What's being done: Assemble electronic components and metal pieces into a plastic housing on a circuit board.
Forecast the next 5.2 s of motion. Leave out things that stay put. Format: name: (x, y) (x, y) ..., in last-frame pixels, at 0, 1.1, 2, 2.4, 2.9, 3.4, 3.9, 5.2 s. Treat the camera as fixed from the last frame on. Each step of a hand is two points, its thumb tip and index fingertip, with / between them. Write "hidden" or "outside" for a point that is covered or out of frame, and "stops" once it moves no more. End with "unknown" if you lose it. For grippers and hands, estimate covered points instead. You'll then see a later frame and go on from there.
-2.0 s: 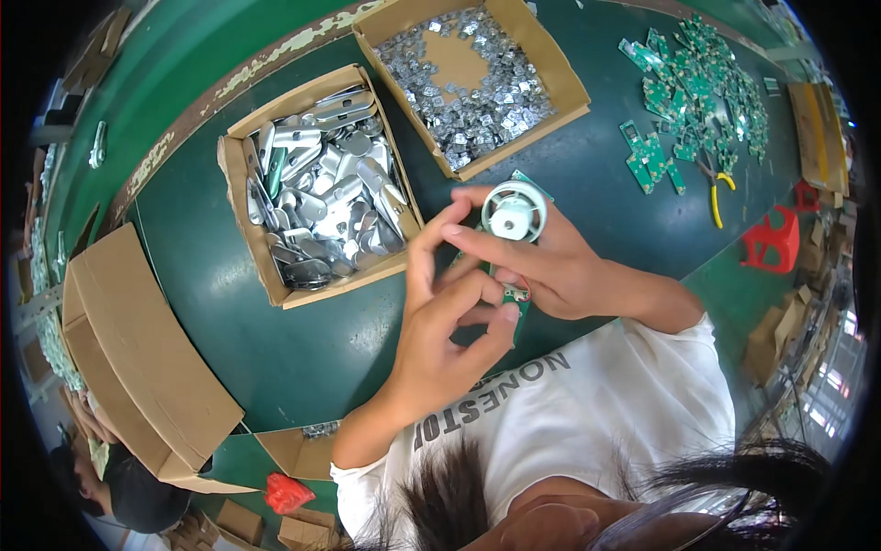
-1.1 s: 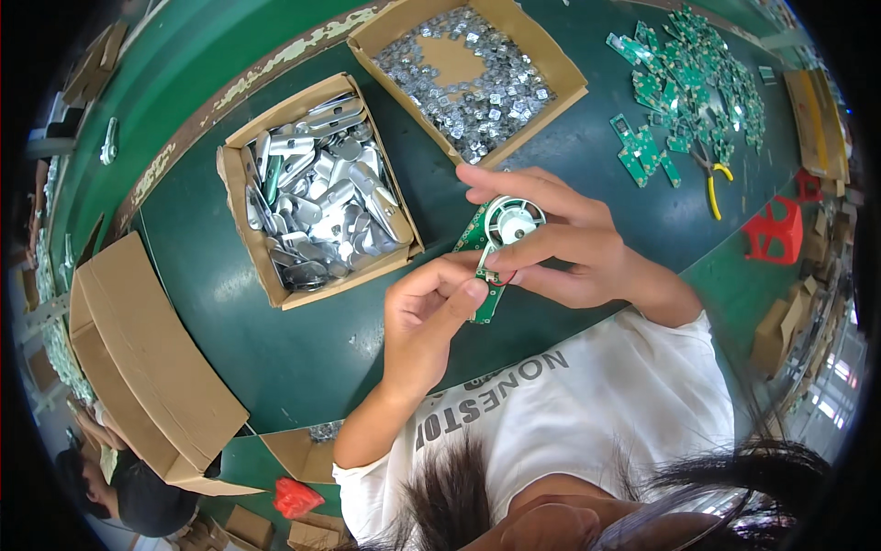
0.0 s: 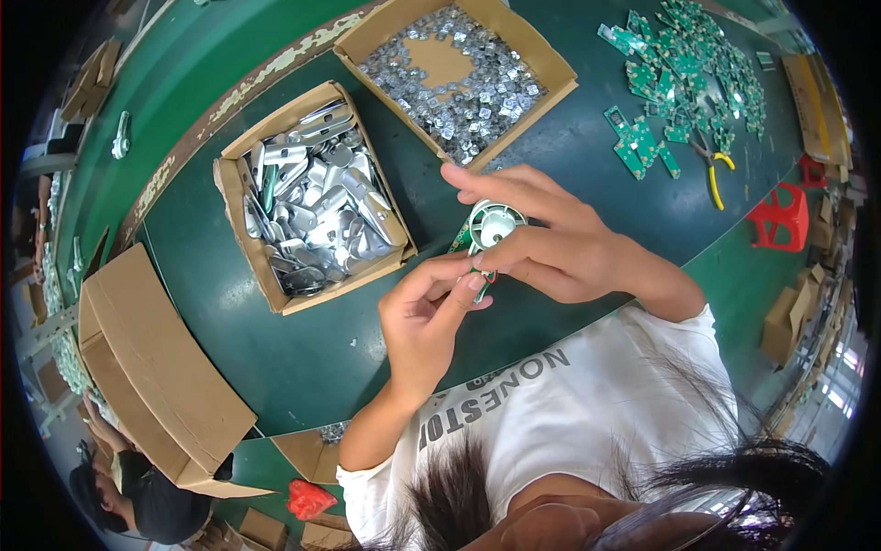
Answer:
pale green plastic fan housing: (491, 241) outside outside outside outside hidden hidden hidden
small green circuit board: (483, 284) (501, 21) hidden hidden hidden hidden hidden hidden
pale green plastic fan housing: (121, 134) (121, 134) (121, 134) (121, 134) (142, 143) (311, 330) (319, 346) (319, 346)
small silver button piece: hidden hidden hidden hidden hidden hidden (437, 166) (341, 227)
left hand: (477, 279)/(474, 263) (508, 326)/(481, 249) (462, 337)/(478, 317) (150, 122)/(128, 122) (120, 164)/(127, 156) (308, 332)/(282, 309) (291, 316)/(250, 302) (339, 237)/(342, 230)
right hand: (498, 268)/(494, 260) outside outside (435, 93)/(429, 71) (478, 102)/(469, 90) (462, 87)/(465, 79) (441, 179)/(436, 166) (377, 240)/(343, 214)

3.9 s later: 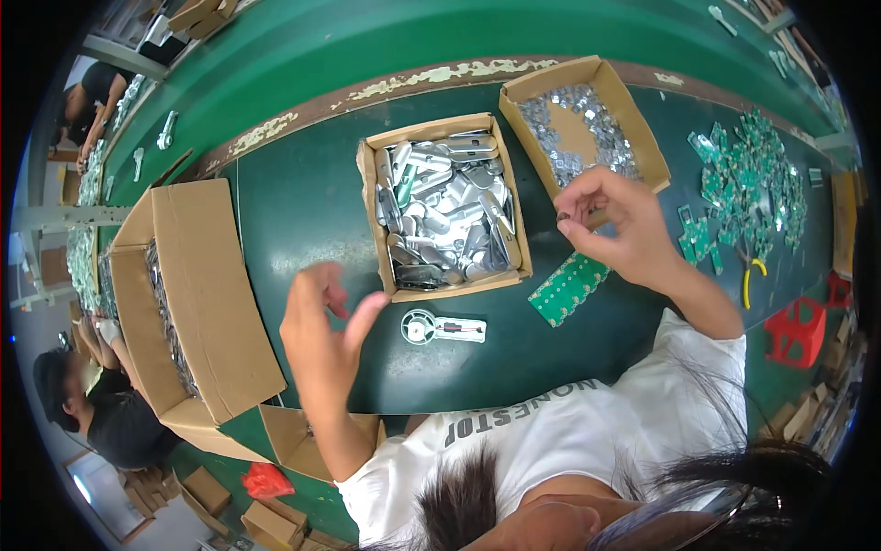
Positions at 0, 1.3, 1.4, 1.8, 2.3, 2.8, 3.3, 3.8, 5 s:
pale green plastic fan housing: (440, 328) (440, 328) (440, 328) (440, 328) (440, 328) (440, 328) (440, 328) (440, 328) (499, 338)
small silver button piece: (563, 216) (480, 239) (474, 232) (504, 222) (488, 247) (492, 255) (493, 282) hidden hidden
oblong silver cover plate: hidden hidden hidden hidden (440, 241) (484, 260) (497, 286) (389, 384) (503, 378)
left hand: (383, 301)/(349, 276) (475, 246)/(475, 241) (470, 244)/(473, 235) (486, 268)/(472, 256) (423, 247)/(419, 245) (489, 284)/(485, 261) (479, 290)/(485, 277) (378, 392)/(384, 382) (505, 386)/(500, 356)
right hand: (562, 227)/(563, 216) (505, 259)/(494, 229) (493, 256)/(486, 233) (516, 227)/(510, 214) (504, 256)/(497, 243) (508, 264)/(500, 249) (506, 288)/(506, 275) (462, 341)/(411, 328) (485, 360)/(470, 308)

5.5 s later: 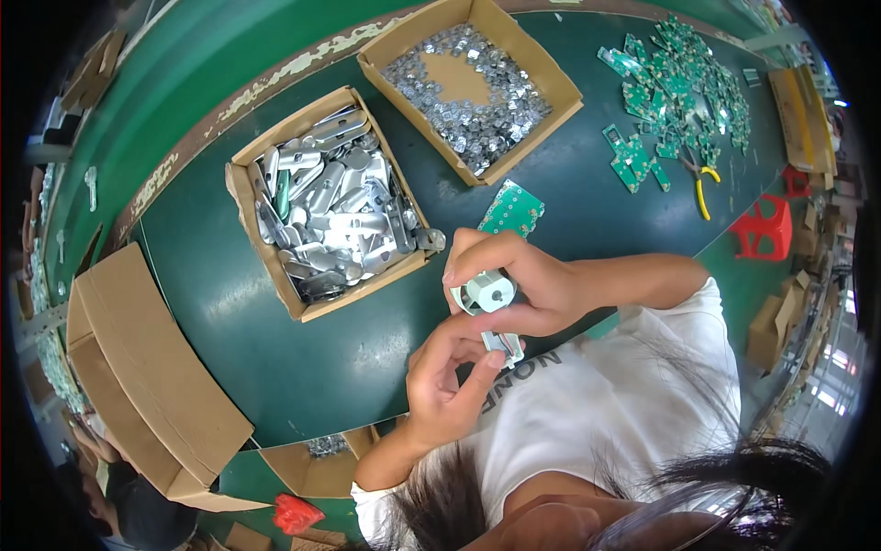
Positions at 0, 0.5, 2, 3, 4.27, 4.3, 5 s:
pale green plastic fan housing: (491, 306) (473, 269) (471, 273) (488, 240) (499, 316) (499, 316) (511, 278)
small green circuit board: (629, 176) (628, 159) hidden (434, 323) (434, 300) (433, 301) (432, 292)
left hand: (498, 355)/(488, 318) (474, 315)/(471, 288) (465, 324)/(458, 315) (448, 327)/(407, 300) (449, 308)/(434, 286) (448, 307)/(434, 288) (454, 296)/(436, 286)
right hand: (468, 329)/(452, 280) (625, 181)/(622, 158) (466, 292)/(452, 243) (466, 307)/(469, 298) (477, 313)/(465, 296) (477, 312)/(465, 296) (478, 284)/(460, 285)

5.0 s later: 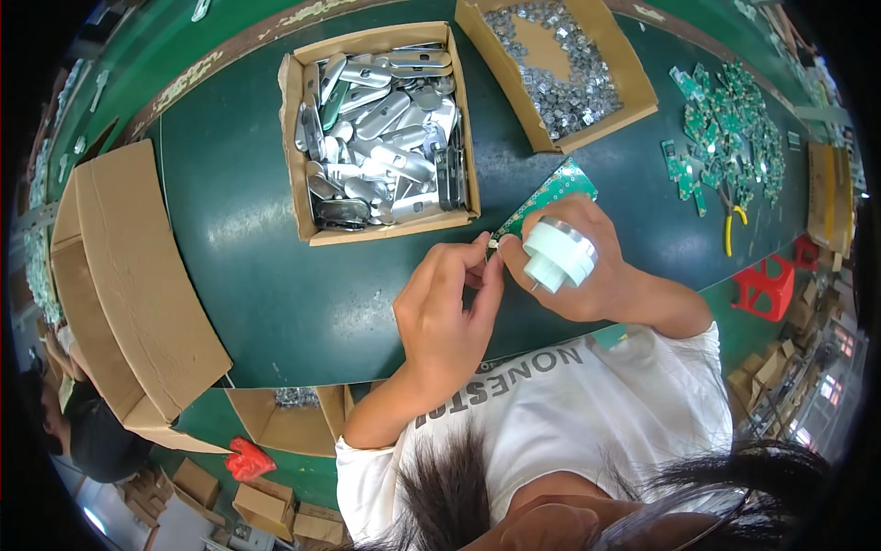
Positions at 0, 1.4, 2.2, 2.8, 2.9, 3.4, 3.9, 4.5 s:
pale green plastic fan housing: (557, 255) (555, 267) (565, 220) (535, 193) (535, 194) (535, 196) (520, 232) (506, 240)
small green circuit board: (491, 244) (492, 245) (491, 242) (489, 248) (489, 249) (498, 247) (519, 315) (521, 268)
left hand: (494, 260)/(482, 244) (489, 258)/(483, 244) (494, 251)/(484, 223) (490, 257)/(480, 253) (491, 257)/(481, 253) (497, 262)/(487, 248) (521, 300)/(519, 303) (516, 272)/(515, 271)
right hand: (520, 254)/(507, 248) (512, 265)/(506, 249) (515, 254)/(508, 233) (506, 256)/(509, 250) (507, 255)/(509, 250) (511, 260)/(511, 254) (508, 270)/(455, 258) (539, 260)/(539, 249)

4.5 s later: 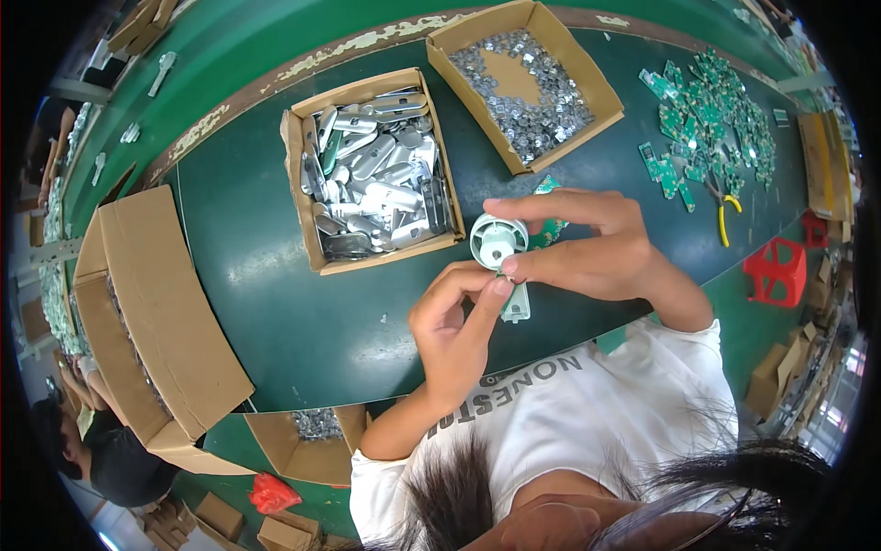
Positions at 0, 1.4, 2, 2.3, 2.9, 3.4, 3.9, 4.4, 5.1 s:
pale green plastic fan housing: (504, 262) (488, 238) (511, 251) (499, 249) (494, 265) outside outside hidden hidden
pale green plastic fan housing: (129, 134) (129, 134) (129, 134) (129, 134) (129, 134) (129, 134) (187, 77) (467, 282) (443, 306)
left hand: (504, 287)/(503, 286) (494, 269)/(493, 265) (520, 290)/(499, 260) (510, 280)/(492, 255) (534, 317)/(496, 254) (275, 194)/(287, 179) (187, 90)/(182, 66) (457, 280)/(419, 194) (449, 316)/(424, 334)
right hand: (522, 273)/(518, 262) (519, 266)/(522, 251) (531, 264)/(515, 268) (528, 270)/(516, 250) (514, 281)/(493, 208) outside (530, 70)/(510, 36) (483, 289)/(444, 204) (517, 93)/(520, 70)

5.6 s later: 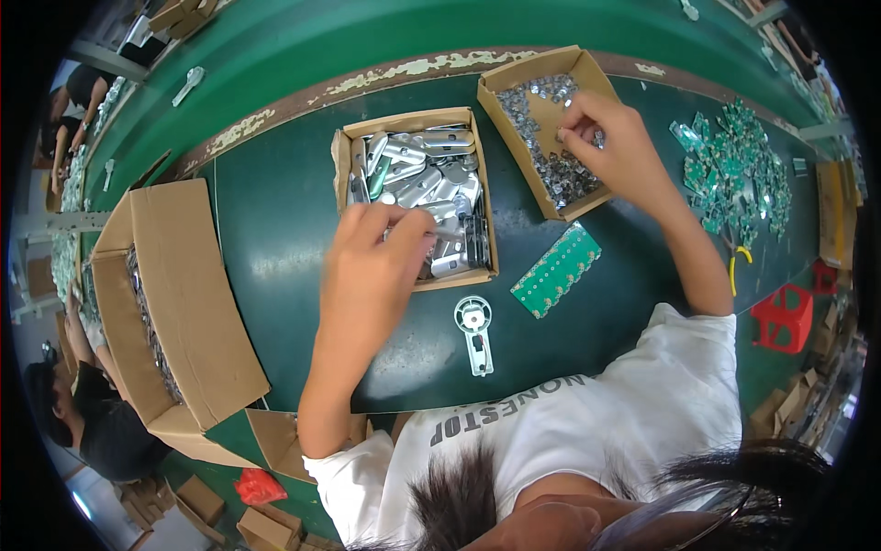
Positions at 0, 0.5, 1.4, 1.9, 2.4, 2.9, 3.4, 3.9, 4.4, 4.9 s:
small silver button piece: (562, 134) (484, 298) (472, 275) (437, 349) (456, 347) (461, 345) (465, 341) (464, 340) (469, 336) (437, 354)
oblong silver cover plate: (440, 229) (473, 306) (475, 276) (439, 352) (460, 348) (467, 349) (467, 342) (469, 342) (471, 339) (439, 357)
left hand: (425, 244)/(425, 228) (458, 300)/(461, 277) (463, 287)/(457, 251) (423, 358)/(421, 330) (451, 359)/(447, 324) (460, 356)/(454, 320) (460, 354)/(455, 320) (462, 352)/(457, 320) (466, 349)/(459, 320) (424, 362)/(421, 337)
right hand: (569, 142)/(573, 136) (498, 309)/(491, 292) (487, 288)/(484, 271) (512, 341)/(484, 330) (473, 355)/(466, 340) (486, 345)/(477, 336) (487, 346)/(483, 334) (489, 342)/(482, 331) (492, 342)/(484, 332) (517, 334)/(488, 319)

